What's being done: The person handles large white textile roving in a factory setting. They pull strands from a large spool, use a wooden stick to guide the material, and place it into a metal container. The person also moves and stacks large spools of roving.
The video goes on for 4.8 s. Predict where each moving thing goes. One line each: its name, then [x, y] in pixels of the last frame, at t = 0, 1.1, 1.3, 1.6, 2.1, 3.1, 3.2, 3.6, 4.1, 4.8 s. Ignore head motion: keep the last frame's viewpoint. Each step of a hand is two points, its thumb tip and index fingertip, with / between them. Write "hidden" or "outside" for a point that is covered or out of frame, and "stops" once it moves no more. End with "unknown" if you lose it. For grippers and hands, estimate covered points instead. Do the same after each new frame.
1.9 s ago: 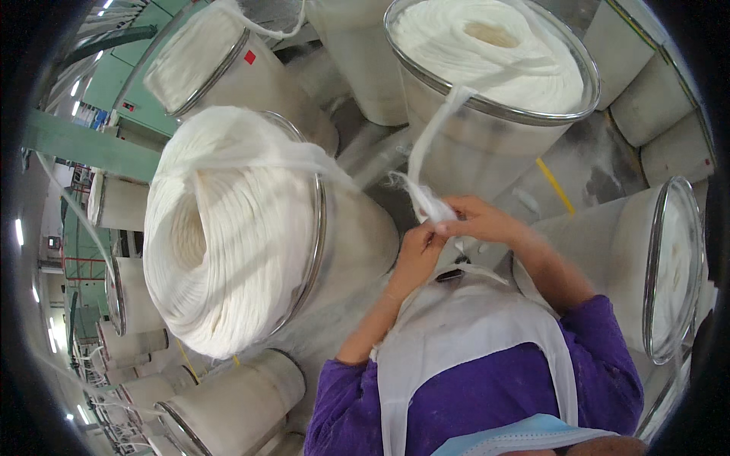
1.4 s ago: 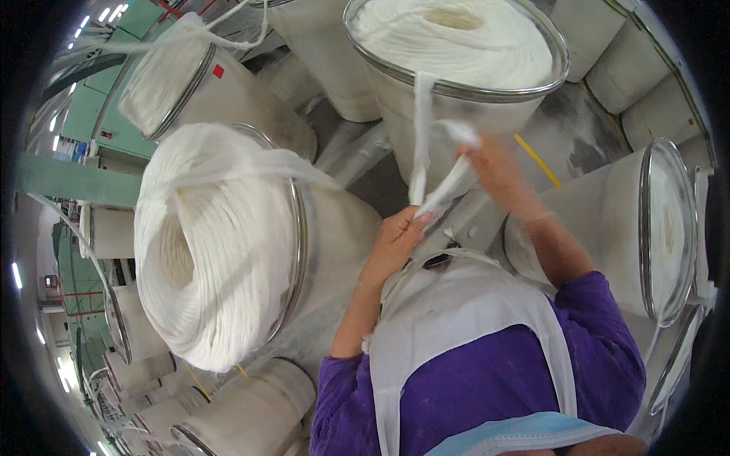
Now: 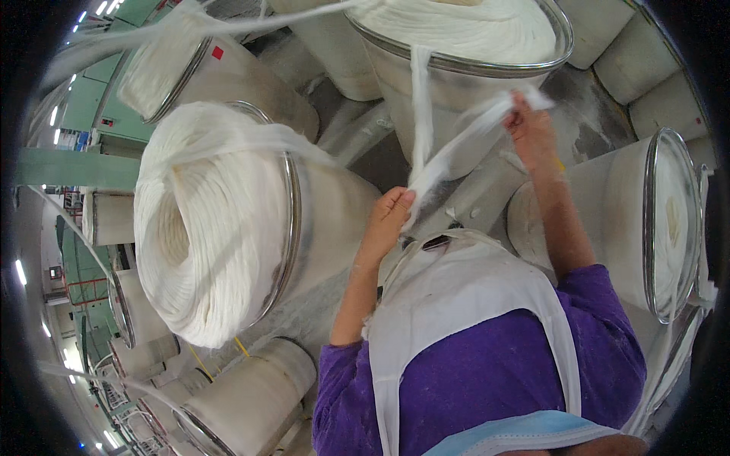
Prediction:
thin white roving strand: [420, 160] [414, 154] [421, 143] [434, 141] [424, 143] [426, 151] [424, 150] [419, 137] [410, 108] [405, 117]
thick white roving strand: [291, 142] [291, 142] [294, 142] [287, 138] [327, 184] [331, 175] [332, 171] [314, 170] [298, 161] [302, 172]
left hand: [409, 193]/[417, 202] [370, 176]/[354, 164] [327, 142]/[305, 140] [348, 135]/[362, 133] [386, 201]/[396, 190] [406, 198]/[401, 177] [409, 193]/[400, 171] [398, 186]/[392, 162] [413, 167]/[410, 138] [389, 175]/[392, 148]
right hand: [502, 104]/[496, 114] [417, 187]/[409, 196] [442, 181]/[437, 194] [466, 175]/[460, 187] [447, 179]/[439, 189] [426, 211]/[432, 208] [429, 210]/[433, 203] [511, 255]/[507, 249] [416, 257]/[410, 253] [423, 149]/[431, 179]

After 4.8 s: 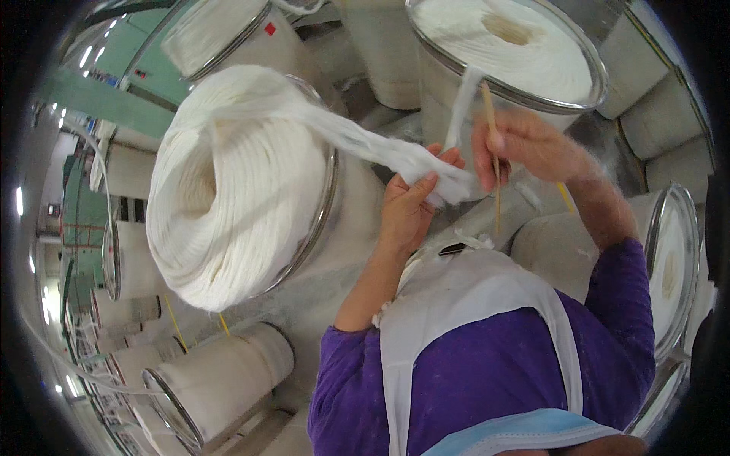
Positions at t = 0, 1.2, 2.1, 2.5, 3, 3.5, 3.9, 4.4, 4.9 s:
thin white roving strand: [456, 125] [466, 173] [456, 204] [461, 199] [475, 74] [468, 126] [461, 168] [519, 146] [519, 146]
thick white roving strand: [371, 146] [361, 136] [352, 137] [346, 144] [356, 141] [361, 153] [335, 156] [334, 199] hidden
wooden stick: [495, 154] [396, 134] [384, 133] [399, 125] [444, 119] [439, 110] hidden hidden hidden
left hand: [432, 174]/[438, 151] [463, 204]/[469, 193] [452, 179]/[466, 168] [453, 182]/[467, 178] [470, 189]/[480, 189] [467, 185]/[481, 203] [419, 187]/[447, 202] [376, 246]/[371, 233] [441, 281]/[446, 269]
right hand: [481, 151]/[477, 181] [415, 163]/[401, 148] [405, 169]/[399, 151] [411, 162]/[401, 148] [436, 153]/[434, 146] [436, 113]/[442, 106] [488, 123]/[461, 132] [548, 165]/[531, 163] [491, 303]/[488, 303]

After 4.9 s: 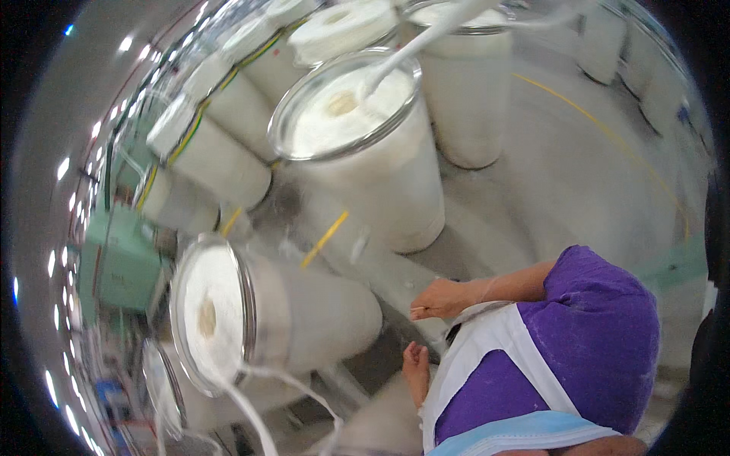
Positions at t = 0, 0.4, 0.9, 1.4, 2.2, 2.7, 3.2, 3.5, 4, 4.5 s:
wooden stick: hidden hidden hidden hidden [605, 70] [560, 33] [520, 8] [496, 5] [446, 2] outside
large white can heaped with roving: hidden outside outside outside outside outside outside [407, 9] [394, 10] outside
left hand: [425, 350]/[416, 344] [481, 289]/[475, 278] [552, 198]/[543, 192] [593, 123]/[591, 120] [584, 85]/[579, 84] [534, 41]/[526, 40] [453, 3]/[443, 1] [421, 0]/[415, 1] [421, 3]/[419, 8] outside
right hand: [415, 319]/[423, 314] [505, 252]/[503, 253] [578, 168]/[575, 176] [620, 139]/[618, 149] [601, 64]/[600, 71] [550, 27]/[552, 34] [513, 6]/[515, 11] [488, 2]/[490, 6] [444, 0]/[447, 5] outside

